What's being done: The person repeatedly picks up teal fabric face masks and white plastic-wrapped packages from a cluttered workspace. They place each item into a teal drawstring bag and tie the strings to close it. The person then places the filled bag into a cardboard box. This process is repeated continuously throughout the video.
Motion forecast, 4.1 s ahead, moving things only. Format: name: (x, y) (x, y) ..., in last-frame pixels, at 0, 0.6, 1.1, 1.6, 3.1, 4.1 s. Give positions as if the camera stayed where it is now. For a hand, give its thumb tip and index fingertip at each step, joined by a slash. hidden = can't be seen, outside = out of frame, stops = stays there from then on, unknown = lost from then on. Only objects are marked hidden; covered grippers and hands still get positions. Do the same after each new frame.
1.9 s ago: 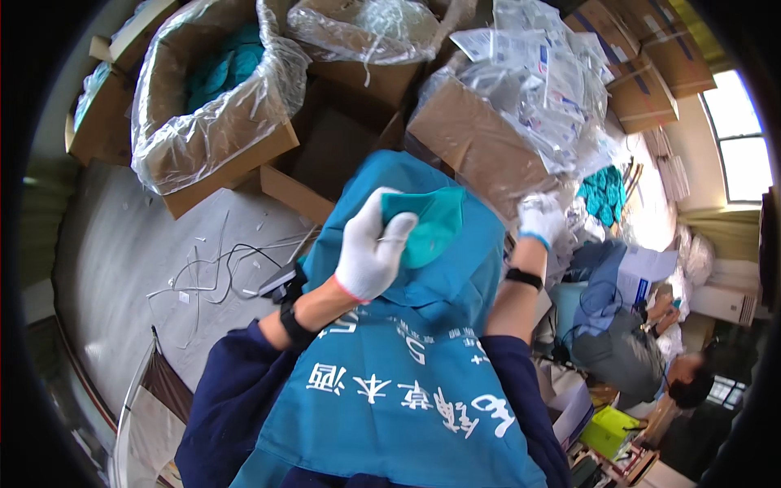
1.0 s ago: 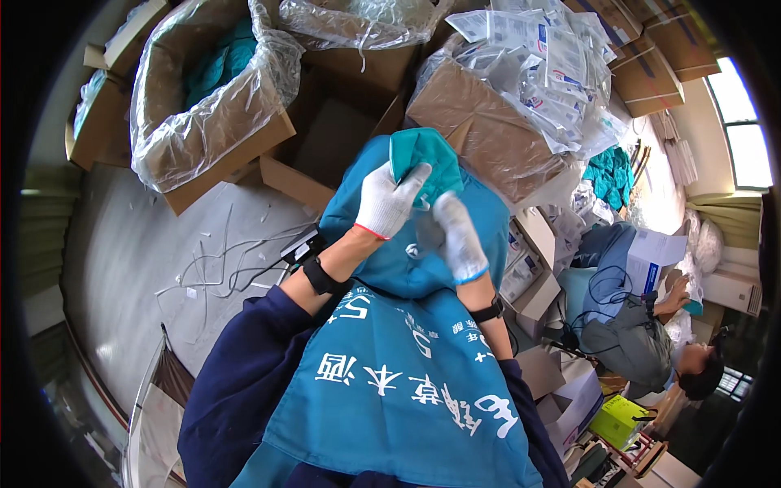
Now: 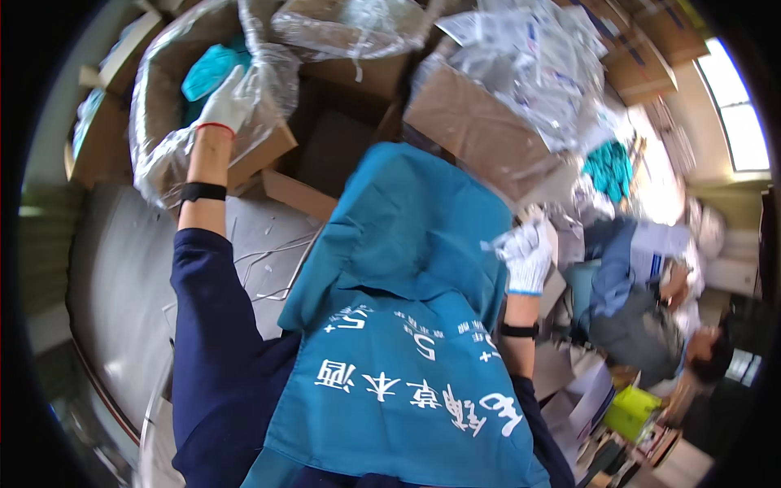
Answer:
white elastic mask straps: (498, 245) (489, 245) (490, 241) (487, 255) (559, 298) (415, 134)
left hand: (246, 95)/(262, 75) (476, 243)/(478, 241) (479, 243)/(482, 247) (472, 266)/(467, 272) (374, 217)/(371, 225) (411, 141)/(416, 145)
right hand: (547, 221)/(541, 236) (539, 203)/(526, 205) (537, 209)/(525, 209) (535, 215)/(524, 213) (575, 277)/(573, 282) (483, 236)/(474, 222)

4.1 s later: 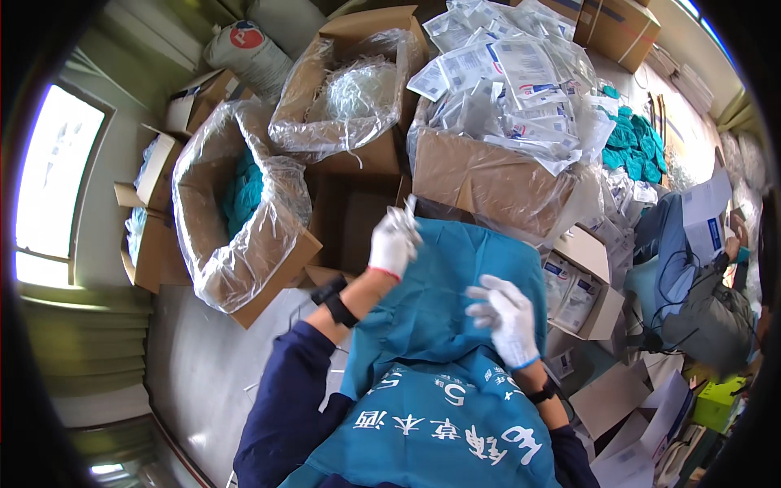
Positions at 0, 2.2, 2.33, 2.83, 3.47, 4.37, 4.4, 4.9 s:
white printed plastic mask wrapper: hidden (556, 264) (511, 251) (453, 331) (448, 340) (461, 297) (461, 295) (492, 250)
left hand: (407, 222)/(413, 224) (505, 278)/(505, 237) (525, 289)/(524, 235) (468, 307)/(471, 301) (473, 312)/(468, 306) (474, 299)/(468, 300) (468, 285)/(463, 285) (463, 237)/(469, 237)
right hand: (496, 294)/(487, 280) (575, 280)/(575, 278) (508, 287)/(512, 274) (485, 298)/(494, 285) (486, 313)/(492, 309) (505, 244)/(499, 247) (510, 246)/(502, 246) (497, 286)/(497, 272)

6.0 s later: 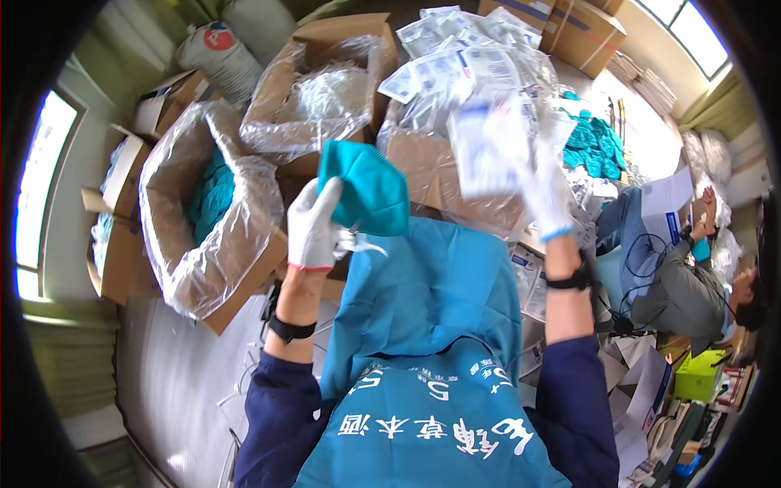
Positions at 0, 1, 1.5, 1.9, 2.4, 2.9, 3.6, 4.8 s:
white printed plastic mask wrapper: (488, 149) (476, 98) stops
teal face mask: (365, 188) (435, 169) (444, 209) (446, 241) (465, 185) (397, 195) (439, 265) (317, 215)
white elastic mask straps: (355, 244) (448, 271) (456, 260) (423, 316) (460, 234) (427, 263) (453, 205) (474, 261)
left hand: (333, 184)/(342, 179) (425, 176)/(431, 171) (448, 218)/(456, 224) (428, 232)/(438, 251) (430, 240)/(432, 211) (372, 187)/(381, 181) (442, 245)/(444, 251) (301, 226)/(309, 220)
right hand: (515, 168)/(528, 156) (454, 212)/(444, 225) (499, 171)/(492, 165) (513, 161)/(500, 163) (486, 198)/(482, 192) (427, 240)/(427, 259) (490, 183)/(483, 185) (486, 243)/(486, 247)

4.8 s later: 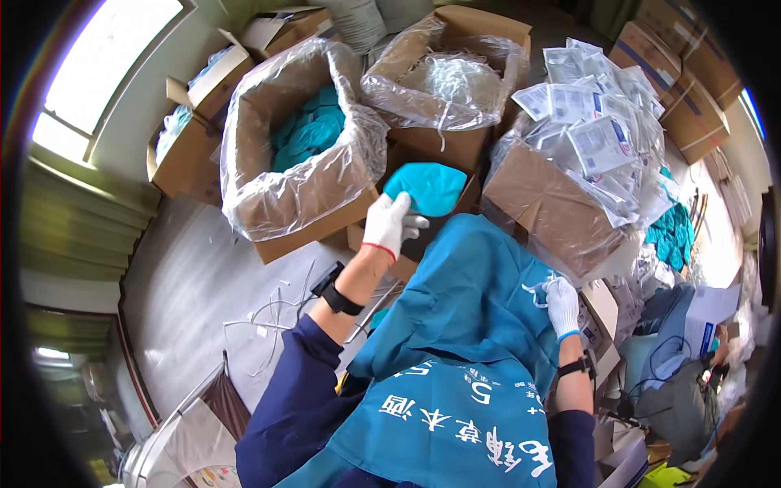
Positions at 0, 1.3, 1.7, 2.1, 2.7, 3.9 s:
white elastic mask straps: (538, 290) (550, 281) (559, 295) (527, 297) (520, 374) hidden
left hand: (407, 192)/(415, 189) (539, 286)/(538, 297) (542, 308)/(524, 321) (510, 302)/(496, 310) (501, 377)/(492, 366) (487, 114)/(481, 83)
right hand: (556, 279)/(554, 282) (582, 258)/(568, 258) (597, 260)/(583, 257) (574, 281)/(586, 261) (524, 385)/(537, 404) (572, 298)/(561, 296)

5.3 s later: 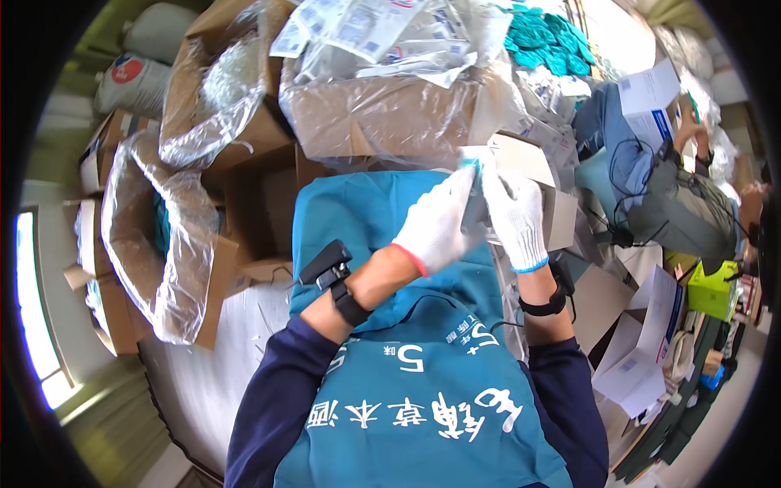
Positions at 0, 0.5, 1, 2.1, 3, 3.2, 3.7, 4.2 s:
white printed plastic mask wrapper: (473, 189) (395, 264) (391, 220) (367, 243) (362, 248) (357, 236) (385, 19) (381, 18)
teal face mask: hidden hidden hidden hidden (460, 149) (456, 170) (415, 157) (356, 174)
white elastic mask straps: hidden hidden hidden hidden hidden hidden (432, 208) (366, 228)
left hand: (474, 224)/(469, 173) (382, 233)/(383, 234) (368, 250)/(374, 250) (325, 233)/(328, 229) (307, 241)/(308, 239) (302, 221)/(305, 218) (348, 46)/(328, 29) (357, 172)/(356, 163)
right hand: (491, 172)/(489, 187) (403, 219)/(399, 212) (358, 191)/(371, 189) (371, 229)/(366, 222) (482, 152)/(467, 151) (473, 174)/(462, 181) (442, 171)/(438, 166) (438, 177)/(446, 155)

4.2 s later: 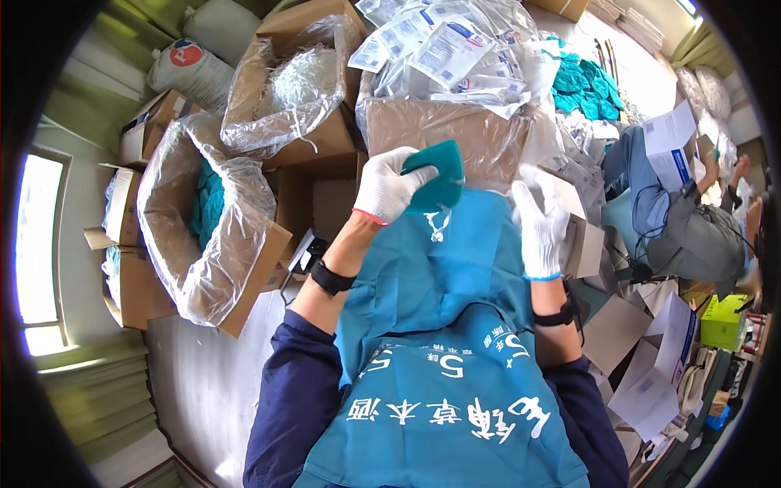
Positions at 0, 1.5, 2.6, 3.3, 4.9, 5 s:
teal face mask: (434, 176) (430, 215) (410, 197) (191, 203) hidden hidden
white elastic mask straps: (437, 224) (426, 291) (447, 252) (478, 239) stops
left hand: (436, 174)/(435, 167) (428, 218)/(450, 237) (425, 197)/(429, 205) (234, 215)/(241, 210) (462, 250)/(458, 270) (457, 258)/(450, 278)
right hand: (504, 185)/(510, 169) (460, 209)/(462, 210) (446, 198)/(444, 208) (505, 199)/(494, 209) (521, 177)/(511, 182) (519, 180)/(509, 185)

